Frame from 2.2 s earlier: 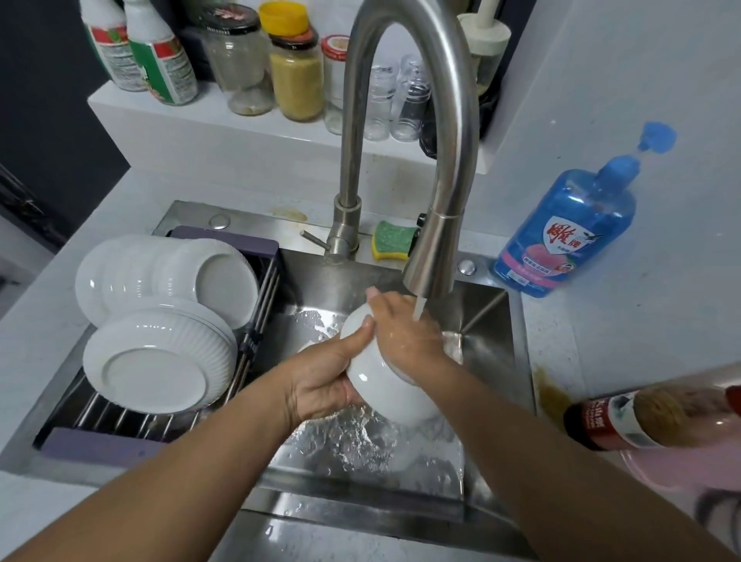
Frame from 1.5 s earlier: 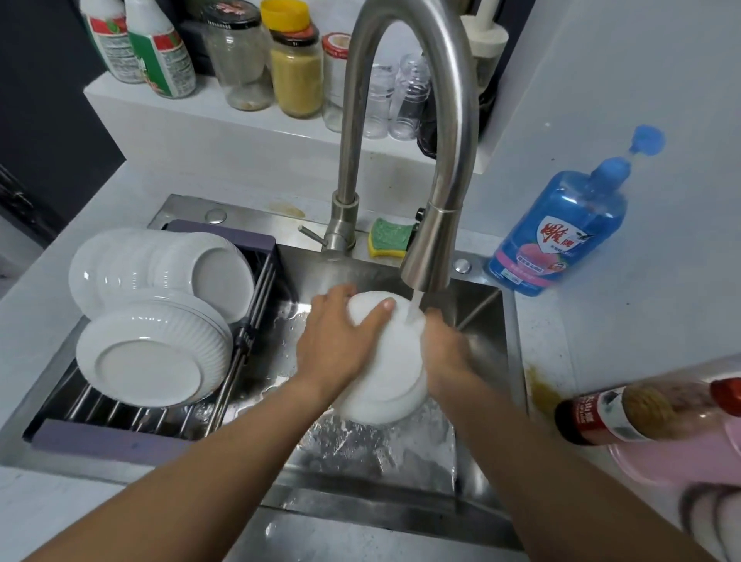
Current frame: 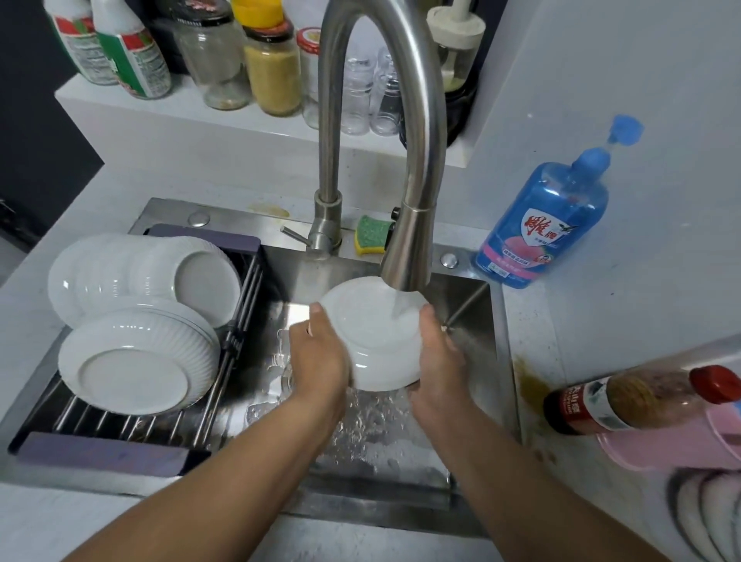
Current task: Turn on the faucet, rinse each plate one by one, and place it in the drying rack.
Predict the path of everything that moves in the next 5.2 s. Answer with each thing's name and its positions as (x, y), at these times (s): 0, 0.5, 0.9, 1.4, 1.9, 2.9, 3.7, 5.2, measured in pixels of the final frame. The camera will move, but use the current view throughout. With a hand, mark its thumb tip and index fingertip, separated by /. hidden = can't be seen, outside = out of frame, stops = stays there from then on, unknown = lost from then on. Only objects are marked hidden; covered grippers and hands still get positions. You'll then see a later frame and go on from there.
white plate with blue rim pattern: (373, 333) (376, 330) (378, 345) (377, 333) (369, 324) (392, 331) (374, 369) (373, 337)
left hand: (309, 302)/(325, 320) (332, 285)/(340, 306) (345, 331)/(361, 340) (338, 312)/(346, 308) (329, 316)/(335, 302) (332, 298)/(369, 314) (351, 307)/(360, 321) (327, 371)/(346, 348)
right hand: (420, 308)/(408, 319) (383, 340)/(391, 330) (382, 401)/(386, 376) (425, 307)/(438, 306) (414, 322)/(426, 288) (337, 340)/(333, 302) (351, 303)/(367, 307) (416, 348)/(404, 357)

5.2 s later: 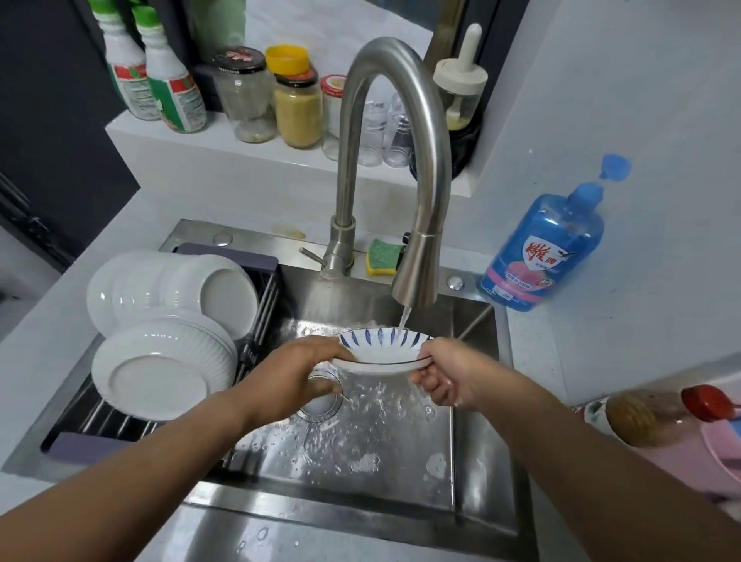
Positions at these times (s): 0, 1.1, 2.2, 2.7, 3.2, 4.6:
white plate with blue rim pattern: (382, 351) (324, 355) (142, 376) (148, 379) (146, 377) (140, 358)
left hand: (338, 383)/(356, 361) (301, 353)/(285, 323) (118, 388)/(100, 357) (122, 394)/(96, 366) (130, 387)/(104, 347) (314, 265)/(316, 283)
right hand: (422, 364)/(411, 371) (355, 375)/(383, 361) (185, 388)/(225, 365) (184, 390)/(223, 372) (179, 387)/(218, 370) (390, 349)/(378, 354)

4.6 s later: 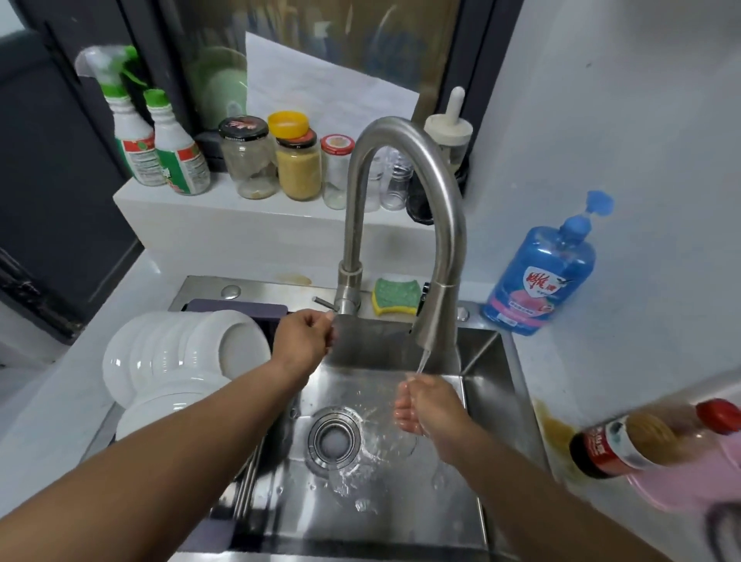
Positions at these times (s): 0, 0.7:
left hand: (330, 313)/(333, 331) (326, 294)/(325, 309)

